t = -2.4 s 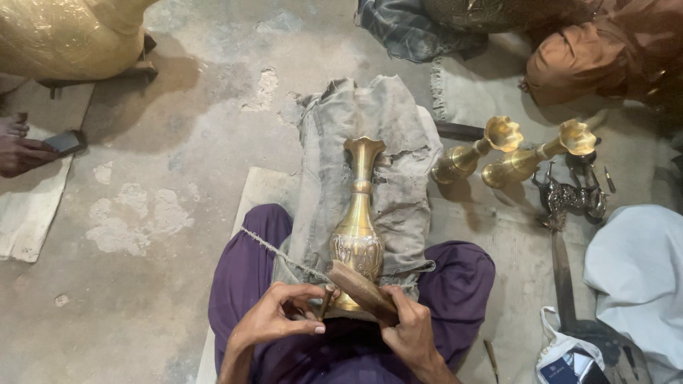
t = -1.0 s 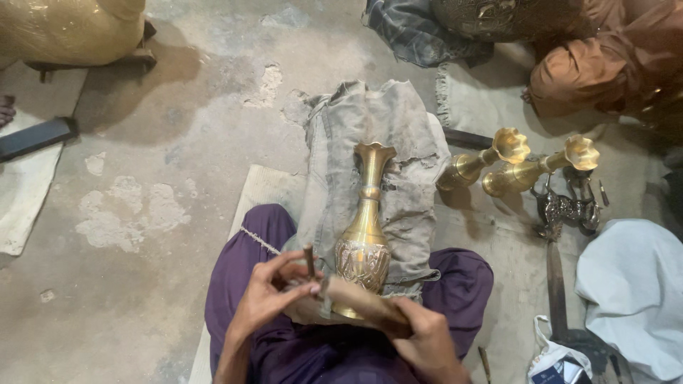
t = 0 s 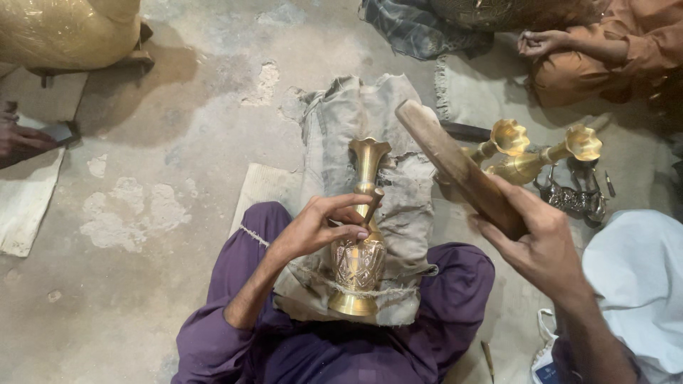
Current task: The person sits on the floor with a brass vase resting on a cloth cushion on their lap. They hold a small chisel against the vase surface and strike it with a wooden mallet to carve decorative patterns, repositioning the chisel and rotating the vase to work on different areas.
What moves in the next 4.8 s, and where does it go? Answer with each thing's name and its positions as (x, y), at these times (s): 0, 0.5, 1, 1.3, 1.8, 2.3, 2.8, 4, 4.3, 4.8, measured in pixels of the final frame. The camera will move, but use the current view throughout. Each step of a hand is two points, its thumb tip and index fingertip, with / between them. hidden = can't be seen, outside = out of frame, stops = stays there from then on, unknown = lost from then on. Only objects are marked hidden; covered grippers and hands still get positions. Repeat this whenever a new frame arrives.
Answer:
wooden mallet stick: (465, 173) (485, 207) (481, 202) (478, 194) (462, 215) (345, 307) (332, 332) (466, 214) (470, 204) (475, 197)
small dark metal chisel: (371, 210) (364, 206) (361, 207) (358, 205) (346, 203) (298, 243) (290, 242) (376, 208) stops
left hand: (362, 234)/(371, 199) (361, 230)/(365, 195) (358, 230)/(361, 196) (354, 230)/(357, 195) (346, 223)/(346, 191) (315, 251)/(291, 232) (308, 243)/(283, 229) (365, 230)/(375, 194) stops
right hand: (474, 226)/(487, 172) (495, 232)/(469, 178) (487, 222)/(459, 168) (478, 217)/(462, 165) (471, 230)/(455, 190) (372, 324)/(369, 295) (358, 328)/(346, 306) (480, 234)/(477, 188) (488, 232)/(475, 184) (489, 230)/(486, 179)

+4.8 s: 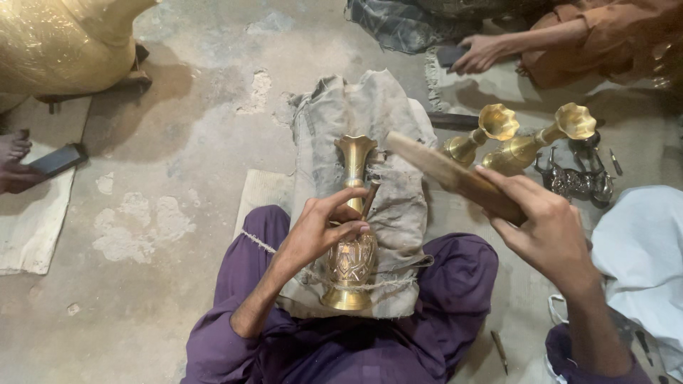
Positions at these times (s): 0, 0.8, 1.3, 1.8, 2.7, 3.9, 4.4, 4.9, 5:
wooden mallet stick: (470, 185) (479, 198) (478, 207) (350, 307) (361, 290) (453, 192) (468, 193) (465, 168) (474, 190)
small dark metal chisel: (369, 201) (367, 201) (357, 195) (346, 238) (327, 308) (360, 203) stops
left hand: (366, 227)/(367, 192) (364, 227)/(365, 190) (355, 215)/(358, 181) (316, 314)/(310, 278) (326, 332)/(330, 300) (356, 229)/(362, 193) (355, 230)/(360, 195) stops
right hand: (487, 217)/(478, 165) (488, 221)/(464, 169) (489, 234)/(472, 181) (377, 321)/(370, 291) (383, 305)/(381, 284) (453, 251)/(462, 210) (483, 209)/(464, 162) (484, 206)/(461, 160) (489, 209)/(466, 163)

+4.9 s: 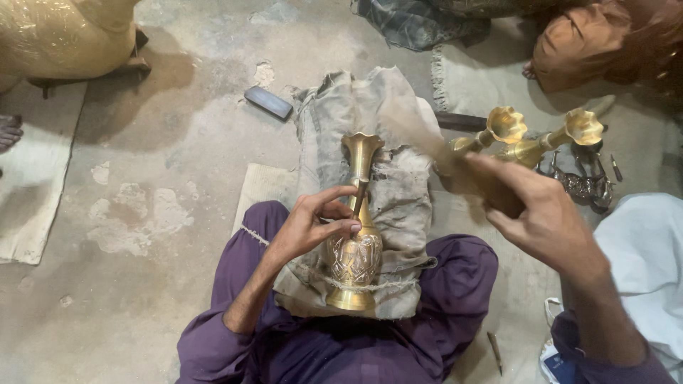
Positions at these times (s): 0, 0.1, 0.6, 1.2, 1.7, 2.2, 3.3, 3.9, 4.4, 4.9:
engraved brass vase: (356, 228) (356, 228) (356, 228) (356, 228) (356, 228) (356, 225) (359, 226) (359, 226) (360, 220) (390, 206)
wooden mallet stick: (470, 171) (478, 192) (478, 189) (471, 199) (433, 310) hidden hidden (419, 348) stops
small dark metal chisel: (359, 202) (359, 201) (360, 199) (280, 176) (233, 274) (314, 292) (314, 285) (343, 278) (356, 313) (352, 309)
twisted rope strap: (333, 283) (333, 283) (333, 283) (333, 283) (333, 283) (333, 283) (333, 283) (330, 289) (342, 306) (338, 299)
left hand: (355, 226)/(359, 191) (355, 225)/(359, 191) (356, 224)/(358, 189) (296, 192)/(283, 165) (258, 261)/(257, 249) (327, 288)/(328, 270) (346, 302)/(322, 247) (358, 286)/(340, 272) (364, 322)/(366, 302) (364, 320)/(363, 299)
right hand: (487, 210)/(466, 162) (492, 212)/(471, 165) (493, 212)/(469, 159) (489, 233)/(484, 188) (423, 322)/(436, 294) (371, 298)/(379, 288) (383, 296)/(397, 263) (393, 201)/(378, 177) (358, 188)/(329, 176) (416, 224)/(413, 190)

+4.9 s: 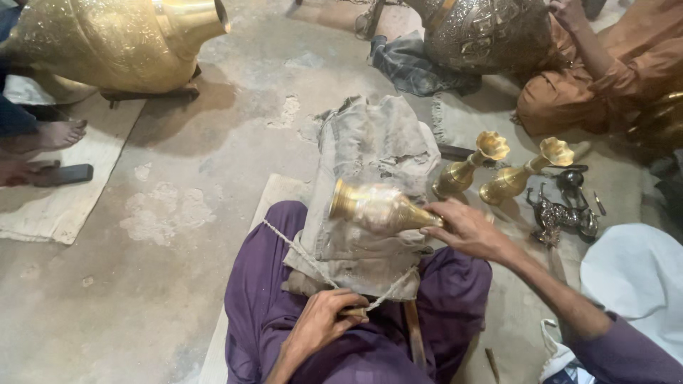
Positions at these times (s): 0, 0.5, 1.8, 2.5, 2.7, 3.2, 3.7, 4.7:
engraved brass vase: (393, 211) (375, 189) (363, 201) stops
small dark metal chisel: (352, 311) (356, 312) (294, 274) (323, 265) (330, 256) (323, 255) (329, 253) hidden
small brown chisel: (492, 365) hidden (495, 378) (493, 303) (459, 286) (437, 280) (402, 270) (302, 238)
twisted rope strap: (341, 290) (339, 287) (347, 236) stops
left hand: (363, 323)/(364, 303) (365, 320)/(369, 305) (311, 274)/(305, 266) (328, 267)/(331, 255) (338, 255)/(342, 242) (331, 251)/(329, 243) (328, 260)/(332, 248) (316, 254)/(297, 227)
right hand: (415, 233)/(414, 205) (345, 217)/(349, 204) (466, 334)/(501, 314) (487, 288)/(500, 278) (449, 278)/(458, 263) (425, 277)/(430, 264) (409, 286)/(404, 260) (372, 288)/(370, 274)

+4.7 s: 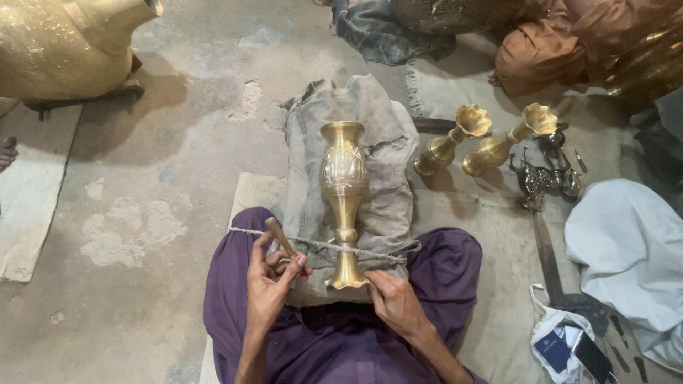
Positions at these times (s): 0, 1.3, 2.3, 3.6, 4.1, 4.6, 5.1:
wooden mallet stick: hidden hidden (439, 304) (435, 187) (432, 190) (433, 192) (443, 207)
small brown chisel: (284, 241) (303, 195) (342, 190) (355, 188) (340, 191) (340, 191) (360, 194)
left hand: (301, 254)/(277, 227) (320, 214)/(296, 177) (350, 204)/(342, 166) (353, 208)/(354, 177) (348, 202)/(337, 175) (348, 203)/(336, 179) (356, 206)/(365, 178)
right hand: (363, 280)/(360, 266) (362, 293)/(357, 277) (431, 290)/(433, 282) (455, 223)/(451, 174) (457, 206)/(437, 171) (461, 200)/(425, 176) (465, 228)/(462, 188)

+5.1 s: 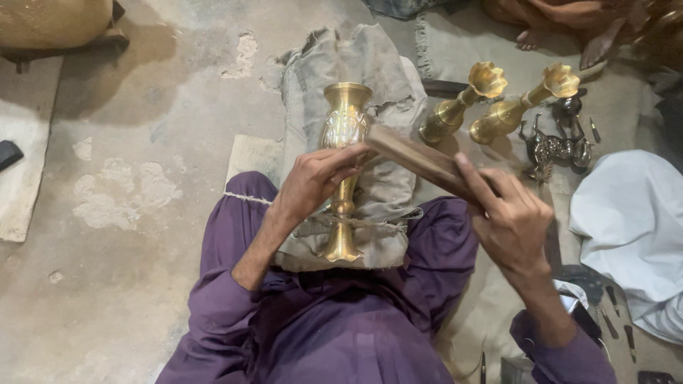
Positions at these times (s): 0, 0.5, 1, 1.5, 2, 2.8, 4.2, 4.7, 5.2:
wooden mallet stick: (448, 174) (496, 209) (461, 154) (470, 158) (444, 147) (459, 130) (479, 139) (466, 166) (465, 192)
small brown chisel: (362, 159) (351, 153) (363, 155) (369, 161) (358, 153) (333, 153) (370, 152) (378, 156) (384, 169)
left hand: (357, 172)/(368, 142) (346, 172)/(347, 137) (352, 174)/(362, 146) (352, 176)/(369, 153) (353, 173)/(352, 141) (346, 164)/(325, 136) (359, 175)/(366, 143) (359, 178)/(376, 148) (357, 178)/(383, 157)
right hand: (470, 197)/(470, 154) (428, 235)/(449, 208) (450, 206)/(475, 168) (479, 200)/(492, 153) (470, 166)/(448, 132) (438, 134)/(393, 101) (475, 197)/(490, 137) (478, 211)/(476, 160) (473, 215)/(479, 179)

